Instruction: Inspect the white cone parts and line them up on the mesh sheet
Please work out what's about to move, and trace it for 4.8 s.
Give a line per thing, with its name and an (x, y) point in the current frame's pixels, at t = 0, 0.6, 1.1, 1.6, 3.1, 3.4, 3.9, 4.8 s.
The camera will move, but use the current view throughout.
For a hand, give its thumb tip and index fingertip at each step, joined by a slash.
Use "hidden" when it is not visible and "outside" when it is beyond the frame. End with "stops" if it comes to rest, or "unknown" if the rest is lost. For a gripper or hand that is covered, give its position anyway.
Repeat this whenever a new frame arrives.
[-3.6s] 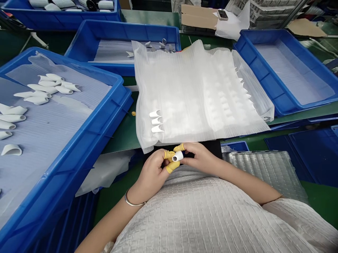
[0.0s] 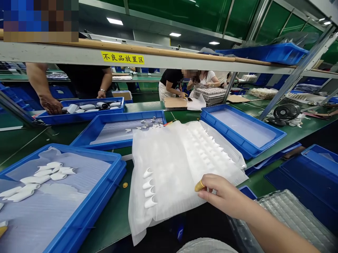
white cone part: hidden hidden (127, 238) (151, 236) (176, 230) (178, 228) (178, 233) (179, 232)
white cone part: hidden hidden (121, 218) (138, 218) (163, 250) (168, 249) stops
white cone part: hidden hidden (120, 202) (137, 204) hidden hidden hidden hidden
right hand: (199, 193)/(198, 197) (195, 194)/(196, 199) outside/(140, 226) outside/(156, 235) (178, 227)/(183, 232) (171, 241)/(183, 230) (177, 226)/(180, 228) (176, 215)/(180, 233)

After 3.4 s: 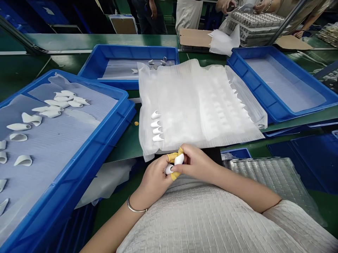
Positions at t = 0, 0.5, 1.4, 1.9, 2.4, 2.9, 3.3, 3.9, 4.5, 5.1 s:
white cone part: (169, 169) (168, 170) (169, 170) (165, 168) (164, 167) (167, 167) (169, 170) (164, 166) (163, 165) (164, 168)
left hand: (179, 169)/(179, 159) (179, 169)/(180, 158) (176, 168)/(175, 167) (176, 166)/(174, 162) (174, 164)/(171, 162) (179, 166)/(178, 155) (182, 168)/(182, 162) (176, 165)/(173, 160) (175, 164)/(172, 160) (176, 165)/(175, 163)
right hand: (172, 166)/(183, 161) (179, 158)/(181, 160) (178, 150)/(180, 163) (179, 162)/(178, 161) (180, 159)/(179, 155) (181, 157)/(186, 165) (180, 150)/(184, 161) (179, 166)/(178, 159) (179, 165)/(176, 157) (178, 168)/(176, 161)

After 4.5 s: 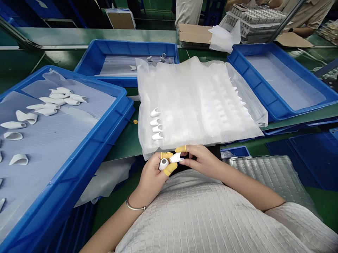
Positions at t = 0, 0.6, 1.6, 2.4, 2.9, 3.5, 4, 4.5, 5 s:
white cone part: (176, 158) (178, 160) (154, 100) (154, 109) stops
white cone part: (163, 164) (164, 167) (146, 165) (158, 159) (179, 157) stops
white cone part: hidden hidden hidden (156, 167) (168, 166) stops
left hand: (175, 162)/(172, 158) (176, 164)/(175, 161) (153, 161)/(155, 166) (151, 149)/(166, 154) (181, 164)/(178, 150) (182, 167)/(179, 159) (179, 164)/(175, 154) (178, 163)/(175, 161) (177, 165)/(174, 166)
right hand: (179, 163)/(176, 155) (178, 167)/(176, 160) (159, 98)/(160, 102) (164, 168)/(169, 166) (178, 152)/(182, 152) (180, 146)/(185, 155) (180, 158)/(179, 156) (177, 164)/(175, 153) (182, 146)/(180, 156)

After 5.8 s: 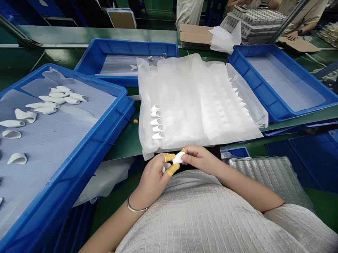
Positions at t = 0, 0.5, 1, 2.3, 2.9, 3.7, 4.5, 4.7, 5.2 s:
white cone part: (178, 158) (177, 157) (178, 158) (179, 162) (174, 167) (154, 99) stops
white cone part: (166, 167) (164, 167) (167, 167) (168, 170) hidden hidden (177, 155) (179, 157) (180, 161)
left hand: (176, 164)/(174, 159) (175, 163)/(173, 159) (178, 163)/(173, 164) (177, 167)/(173, 170) (162, 174)/(164, 182) (137, 150)/(144, 144) (181, 163)/(179, 151) (182, 165)/(178, 156) (182, 168)/(179, 162)
right hand: (179, 157)/(181, 162) (179, 159)/(179, 157) (177, 156)/(179, 160) (181, 165)/(179, 165) (176, 166)/(180, 172) (157, 97)/(158, 100) (181, 157)/(181, 160) (178, 163)/(186, 160) (183, 148)/(186, 157)

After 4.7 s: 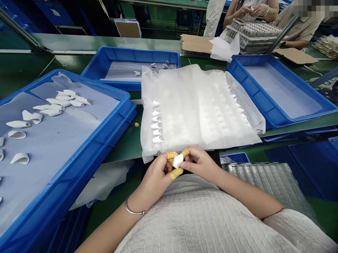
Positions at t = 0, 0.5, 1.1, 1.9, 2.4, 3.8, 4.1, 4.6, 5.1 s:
white cone part: (178, 161) (179, 164) (177, 162) (180, 164) (177, 162) (178, 162) (177, 162) (179, 163) (173, 144)
left hand: (181, 169)/(177, 160) (181, 172)/(178, 165) (179, 167)/(175, 163) (179, 168)/(176, 171) (176, 166)/(173, 164) (176, 167)/(174, 167) (176, 167)/(173, 164) (176, 168)/(174, 168) (165, 161)/(161, 144)
right hand: (177, 167)/(184, 163) (182, 152)/(185, 161) (181, 167)/(178, 158) (180, 150)/(180, 165) (179, 166)/(176, 159) (180, 159)/(181, 165) (179, 167)/(178, 161) (180, 170)/(179, 162) (178, 141)/(182, 146)

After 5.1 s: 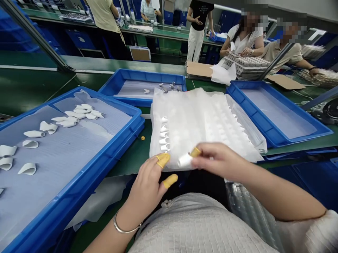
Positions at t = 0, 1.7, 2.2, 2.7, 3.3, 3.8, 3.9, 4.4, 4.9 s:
white cone part: (185, 161) (164, 114) stops
white cone part: (27, 169) (27, 169) (106, 173) (149, 175) (176, 175) (182, 181) (182, 184) stops
right hand: (190, 158)/(192, 164) (206, 161)/(207, 163) (212, 164)/(211, 167) (188, 187)/(184, 185) (186, 177)/(188, 178) (180, 185)/(191, 181) (182, 178)/(192, 182) (189, 169)/(189, 178) (187, 169)/(191, 181)

